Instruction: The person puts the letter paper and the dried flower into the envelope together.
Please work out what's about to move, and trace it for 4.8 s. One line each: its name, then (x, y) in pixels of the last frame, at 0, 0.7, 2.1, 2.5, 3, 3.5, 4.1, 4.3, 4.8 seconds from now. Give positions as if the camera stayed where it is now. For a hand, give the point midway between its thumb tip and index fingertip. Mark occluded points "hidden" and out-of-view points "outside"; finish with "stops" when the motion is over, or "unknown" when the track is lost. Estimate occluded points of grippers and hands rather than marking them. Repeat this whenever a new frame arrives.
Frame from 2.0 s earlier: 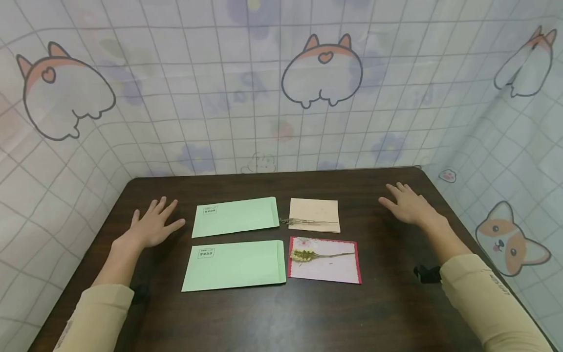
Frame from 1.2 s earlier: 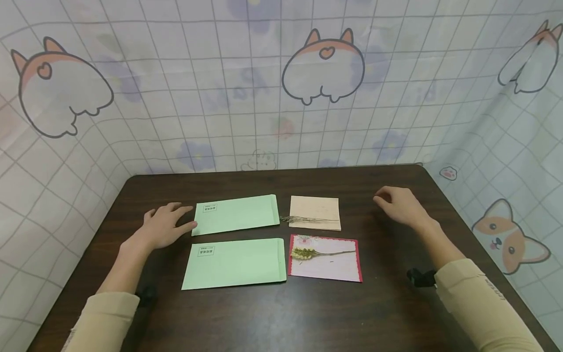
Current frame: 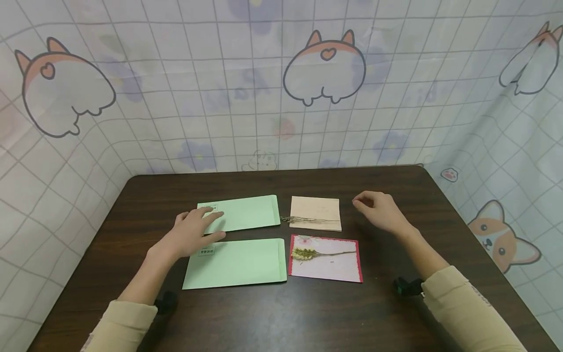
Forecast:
yellow-green dried flower: (315, 254) (315, 254) (315, 254) (315, 254) (315, 254) (315, 254) (308, 256) (306, 258) (305, 262)
left hand: (226, 222) (242, 230) (257, 247) (258, 256) (254, 265) (254, 261) (257, 258) stops
right hand: (350, 201) (335, 205) (309, 220) (304, 224) (299, 227) (293, 232) (286, 242) (285, 246) (281, 250)

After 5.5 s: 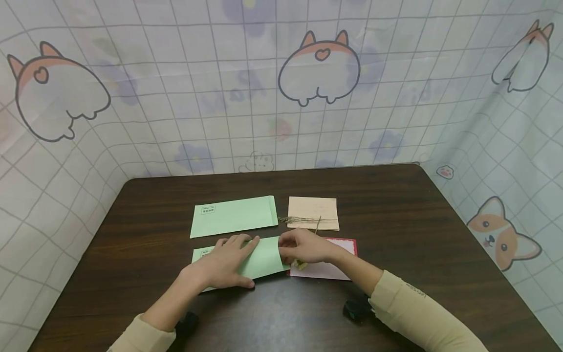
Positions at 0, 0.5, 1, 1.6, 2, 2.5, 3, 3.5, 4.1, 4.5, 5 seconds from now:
pink letter paper with red border: (324, 257) (324, 257) (324, 257) (324, 257) (324, 257) (324, 257) (324, 257) (324, 256) (324, 252) (324, 246) (324, 240)
yellow-green dried flower: (303, 263) (303, 264) (305, 260) (316, 251) (316, 247) (316, 247) (316, 247) (316, 247) (313, 242) (312, 237) (312, 224)
right hand: (276, 248) (274, 248) (281, 244) (299, 235) (308, 228) (328, 227) (343, 241) (344, 241) (341, 229) (341, 226) (339, 225)

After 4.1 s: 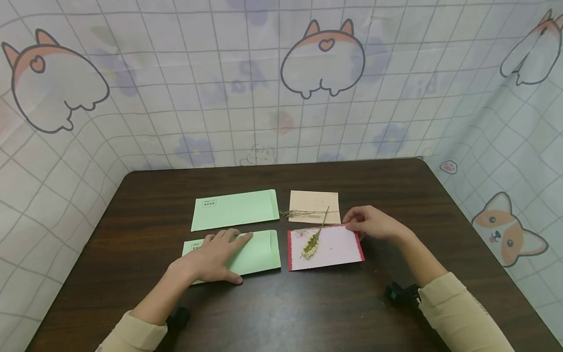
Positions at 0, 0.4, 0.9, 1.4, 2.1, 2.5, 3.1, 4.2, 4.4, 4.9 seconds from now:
pink letter paper with red border: (325, 247) (325, 241) (325, 236) (315, 240) (309, 238) (310, 238) (308, 243) (309, 248) stops
yellow-green dried flower: (315, 238) (314, 232) (314, 220) (309, 218) stops
right hand: (342, 224) (343, 221) (341, 220) (333, 222) (333, 222) (334, 222) (331, 225) stops

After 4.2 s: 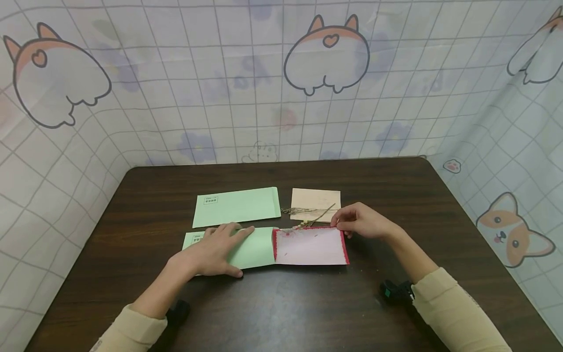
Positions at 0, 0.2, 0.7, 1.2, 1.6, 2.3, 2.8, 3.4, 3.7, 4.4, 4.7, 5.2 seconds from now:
light green envelope: (231, 250) (232, 250) (231, 251) (237, 251) (237, 251) (238, 251) (239, 250) stops
pink letter paper with red border: (311, 246) (311, 247) (309, 247) (301, 248) (295, 246) (291, 246) stops
left hand: (250, 247) (251, 247) (250, 247) (255, 249) (255, 248) (255, 248) (257, 248) (258, 247) stops
right hand: (332, 226) (332, 226) (331, 226) (323, 223) (318, 223) (314, 223) (308, 223) (304, 225) (301, 226) (297, 228) (296, 229) (292, 231)

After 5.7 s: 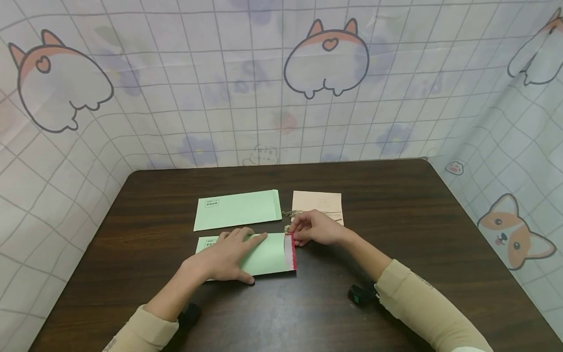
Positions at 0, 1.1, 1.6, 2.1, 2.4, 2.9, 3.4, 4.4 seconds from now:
yellow-green dried flower: (289, 229) (289, 229) (289, 229) (289, 229) (289, 229) (289, 229) (289, 229) (304, 229)

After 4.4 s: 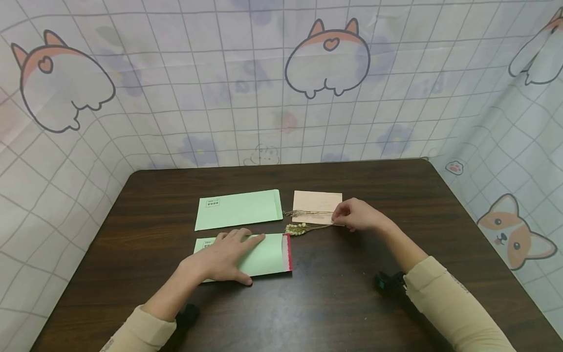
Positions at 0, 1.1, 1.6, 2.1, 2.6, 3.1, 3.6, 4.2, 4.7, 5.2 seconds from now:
yellow-green dried flower: (305, 229) (306, 223) (306, 221) (306, 217) (305, 214) (305, 214) (302, 215) (295, 216) (291, 218) (288, 220)

